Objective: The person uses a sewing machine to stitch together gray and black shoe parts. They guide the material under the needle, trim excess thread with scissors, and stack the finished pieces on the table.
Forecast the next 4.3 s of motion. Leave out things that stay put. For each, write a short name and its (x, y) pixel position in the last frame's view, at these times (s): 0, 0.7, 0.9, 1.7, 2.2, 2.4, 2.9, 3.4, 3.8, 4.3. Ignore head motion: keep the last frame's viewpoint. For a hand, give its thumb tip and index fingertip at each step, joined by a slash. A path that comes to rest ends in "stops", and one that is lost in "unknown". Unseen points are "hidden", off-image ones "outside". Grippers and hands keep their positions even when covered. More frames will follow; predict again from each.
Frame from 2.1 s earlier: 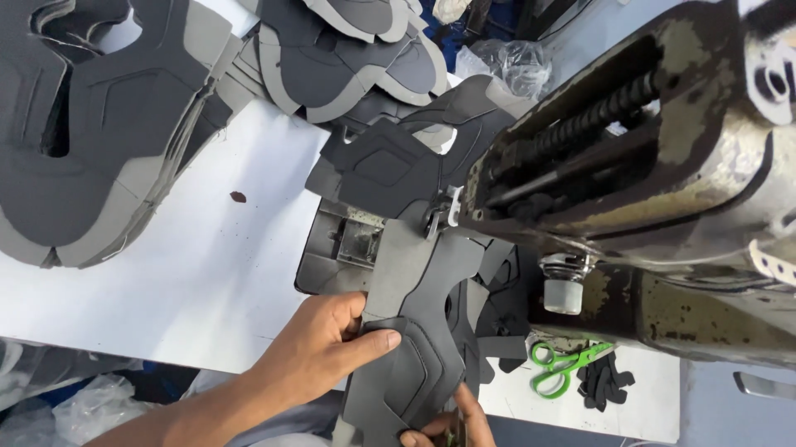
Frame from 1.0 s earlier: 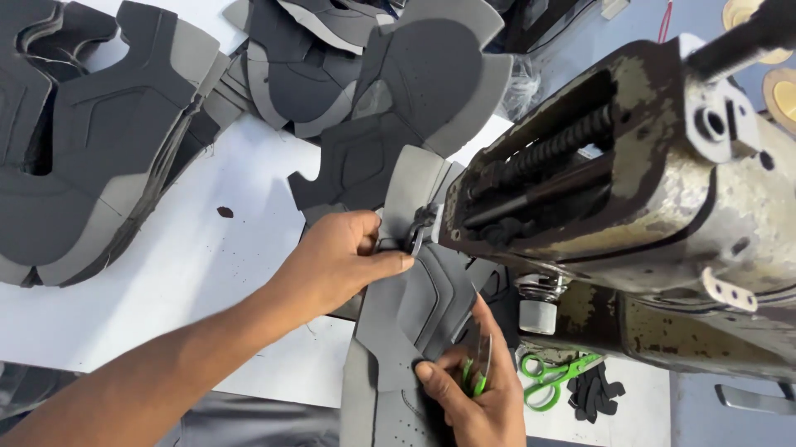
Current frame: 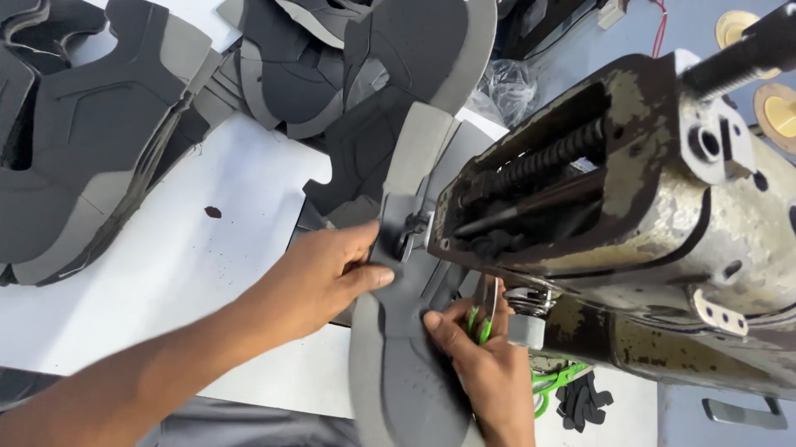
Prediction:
green-handled thread snips: (484, 310) (444, 306) (448, 300) (465, 297) (458, 369) (428, 409) (454, 395) (493, 350) (496, 336) (486, 343)
gray and black shoe upper: (408, 292) (374, 290) (368, 293) (370, 285) (406, 238) (433, 226) (392, 263) (407, 256) (398, 272) (414, 257)
left hand: (390, 276)/(372, 270) (391, 223)/(406, 230) (388, 283)/(394, 229) (386, 284)/(399, 224) (394, 245)/(424, 201) (404, 239)/(424, 194) (402, 236)/(423, 201) (386, 258)/(388, 220) (389, 254)/(385, 206) (385, 234)/(377, 210)
right hand: (431, 319)/(451, 316) (394, 297)/(431, 261) (398, 296)/(433, 258) (425, 284)/(436, 256) (418, 344)/(421, 338) (409, 403)/(386, 394) (427, 351)/(431, 361) (454, 327)/(483, 300) (457, 312)/(477, 301) (446, 323)/(473, 294)

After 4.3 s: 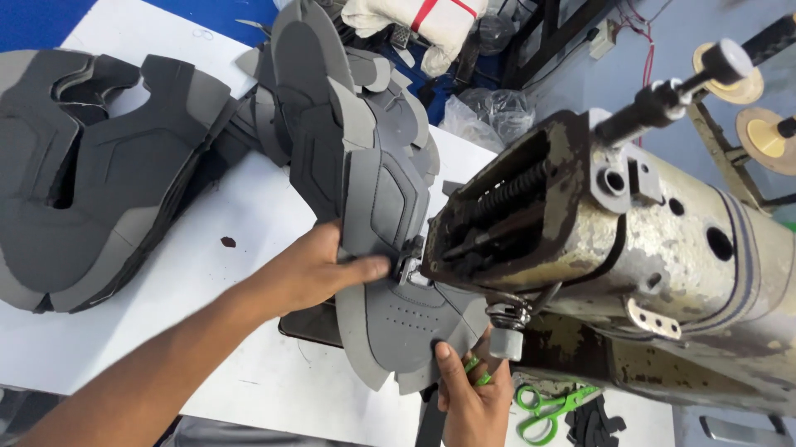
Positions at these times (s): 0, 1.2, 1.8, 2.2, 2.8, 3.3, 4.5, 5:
green-handled thread snips: (481, 364) (414, 386) (184, 318) (236, 309) (392, 362) (472, 389) (485, 326) (448, 404)
gray and black shoe upper: (396, 288) outside outside outside outside (304, 384) (343, 221) (351, 204)
gray and black shoe upper: (311, 99) (224, 173) (298, 170) (285, 140) (376, 128) stops
left hand: (382, 263)/(375, 240) (117, 234)/(107, 184) (78, 298)/(33, 230) (28, 270)/outside outside/(296, 437) (360, 334)/(377, 369) (396, 274)/(398, 281) (381, 275)/(372, 308)
right hand: (442, 345)/(469, 317) (438, 405)/(458, 381) (127, 313)/(181, 296) (188, 295)/(240, 304) (374, 381)/(398, 358) (443, 369)/(470, 332) (464, 306)/(459, 312) unknown

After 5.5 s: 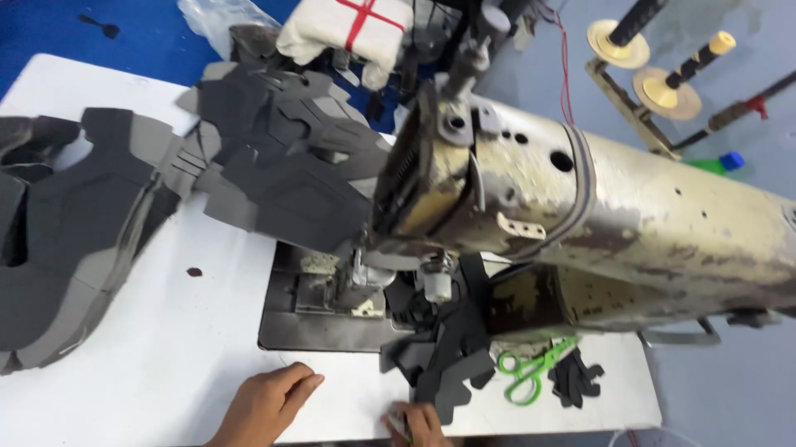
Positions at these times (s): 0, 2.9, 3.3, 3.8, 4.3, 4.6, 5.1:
green-handled thread snips: (400, 426) hidden hidden outside outside outside (354, 438)
gray and black shoe upper: (25, 279) (228, 388) (333, 391) (317, 403) (324, 408) (320, 412) (320, 399)
black shoe overlay strip: hidden hidden hidden (321, 394) (292, 404) (286, 408) (276, 404)
left hand: (318, 384)/(309, 384) outside/(175, 372) outside/(308, 424) (280, 418)/(297, 408) (251, 392)/(275, 421) (225, 402)/(283, 416) (290, 443)/(298, 410)

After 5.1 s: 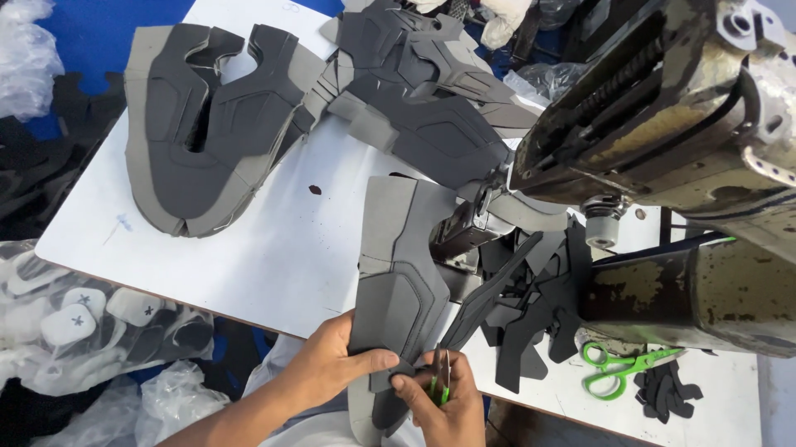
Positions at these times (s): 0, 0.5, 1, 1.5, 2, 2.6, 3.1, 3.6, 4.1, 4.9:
green-handled thread snips: (440, 379) (461, 403) (454, 397) (528, 411) (531, 412) (523, 416) (515, 394) (477, 359) (525, 389) (541, 402)
gray and black shoe upper: (410, 335) (444, 335) (430, 326) (447, 356) (458, 359) (461, 354) (444, 342) (435, 341) stops
black shoe overlay strip: (376, 325) (388, 354) (385, 340) (388, 322) (390, 309) (393, 306) (392, 308) (395, 313) (388, 317) (394, 311)
left hand: (394, 358)/(398, 335) (403, 390)/(401, 352) (403, 388)/(408, 354) (422, 368)/(420, 345) (424, 356)/(417, 338) (422, 345)/(416, 331) (423, 347)/(417, 333) (421, 355)/(416, 342) (419, 359)/(423, 348) (416, 351)/(414, 338)
right hand: (399, 376)/(420, 365) (423, 392)/(426, 367) (434, 396)/(446, 390) (486, 394)/(507, 362) (487, 394)/(506, 369) (484, 396)/(504, 372) (493, 368)/(511, 344) (437, 359)/(447, 336) (482, 362)/(500, 348) (507, 374)/(533, 358)

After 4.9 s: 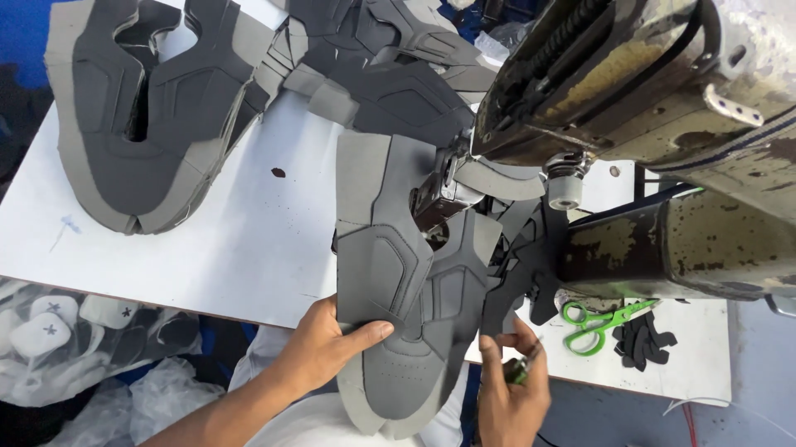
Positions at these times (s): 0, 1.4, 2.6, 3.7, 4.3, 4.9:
green-handled thread snips: (519, 366) (501, 387) (497, 378) (501, 357) (508, 291) (516, 257)
gray and black shoe upper: (408, 317) (440, 316) (433, 318) (447, 273) (441, 228) (445, 210)
black shoe overlay strip: (361, 288) (401, 338) (402, 331) (419, 307) (415, 235) (427, 219)
left hand: (386, 327)/(385, 313) (388, 303)/(392, 278) (407, 283)/(405, 282) (433, 238)/(425, 243) (436, 174)/(424, 185) (435, 184)/(398, 184)
right hand: (483, 342)/(510, 323) (456, 369)/(470, 349) (455, 368)/(483, 331) (462, 346)/(495, 320) (461, 288)/(503, 240) (464, 257)/(506, 208)

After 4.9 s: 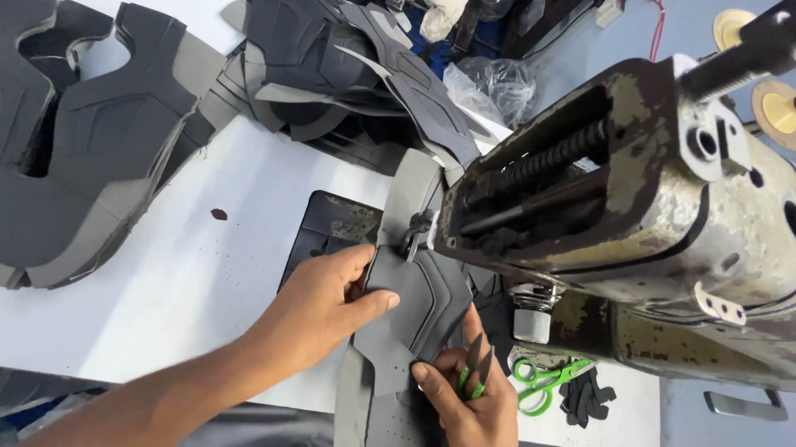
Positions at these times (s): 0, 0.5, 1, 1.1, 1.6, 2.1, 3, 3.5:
green-handled thread snips: (474, 369) (488, 337) (482, 320) (482, 319) (450, 327) (447, 329) (463, 310) (424, 374)
gray and black shoe upper: (404, 317) (411, 307) (404, 303) (405, 300) (367, 311) (361, 313) (366, 285) (381, 278)
black shoe overlay strip: (383, 325) (398, 311) (395, 297) (397, 293) (382, 291) (374, 277) (396, 236) (409, 222)
left hand: (395, 300)/(354, 294) (400, 292)/(357, 285) (386, 295)/(377, 244) (392, 286)/(384, 231) (381, 271)/(411, 264) (374, 313)/(402, 248) (385, 274)/(421, 235) (401, 262)/(430, 218)
right hand: (420, 365)/(469, 308) (434, 340)/(476, 287) (425, 322)/(445, 334) (426, 319)/(440, 333) (390, 324)/(424, 278) (393, 321)/(432, 277) (423, 287)/(430, 285) (425, 347)/(402, 348)

